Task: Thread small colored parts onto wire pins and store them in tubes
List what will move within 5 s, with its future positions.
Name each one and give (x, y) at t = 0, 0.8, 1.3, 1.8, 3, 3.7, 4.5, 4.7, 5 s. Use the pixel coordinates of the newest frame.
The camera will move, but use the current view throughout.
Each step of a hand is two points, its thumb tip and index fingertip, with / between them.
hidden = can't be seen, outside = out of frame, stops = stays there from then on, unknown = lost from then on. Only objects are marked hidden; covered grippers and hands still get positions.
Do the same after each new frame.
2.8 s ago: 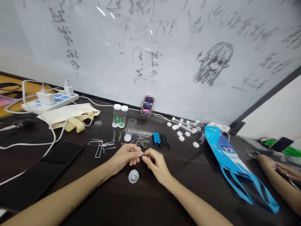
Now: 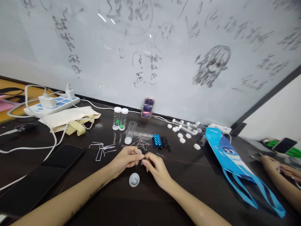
right hand: (143, 160)/(143, 165) (145, 157)/(144, 168) (144, 159)/(144, 167) (142, 161)/(143, 163) (142, 161)/(143, 163) (142, 162)/(143, 161) (145, 158)/(144, 162) (144, 160)/(143, 158) (144, 161)/(144, 161)

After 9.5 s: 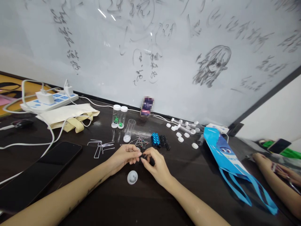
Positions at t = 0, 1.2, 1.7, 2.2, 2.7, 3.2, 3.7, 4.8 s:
right hand: (143, 159)/(143, 158) (146, 154)/(141, 156) (147, 154)/(141, 152) (143, 156)/(143, 164) (142, 157)/(144, 162) (142, 159)/(142, 159) stops

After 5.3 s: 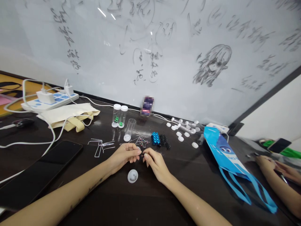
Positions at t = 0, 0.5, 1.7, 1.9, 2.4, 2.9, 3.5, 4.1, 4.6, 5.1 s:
right hand: (145, 154)/(144, 161) (145, 154)/(144, 164) (143, 159)/(144, 157) (143, 158)/(144, 158) (145, 154)/(146, 164) (143, 158)/(144, 158) (143, 157)/(145, 162) (149, 154)/(143, 153) (150, 155)/(142, 152) (148, 154)/(144, 161)

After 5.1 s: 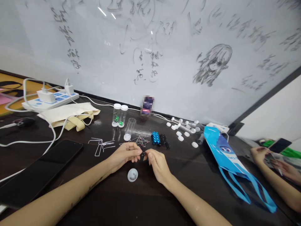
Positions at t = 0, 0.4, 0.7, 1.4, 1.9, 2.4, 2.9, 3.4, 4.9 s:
right hand: (148, 153)/(144, 161) (143, 158)/(143, 156) (143, 157)/(143, 157) (142, 158)/(144, 158) (142, 157)/(144, 157) (142, 157)/(145, 161) (145, 154)/(147, 163) (149, 153)/(144, 155) (146, 153)/(146, 162)

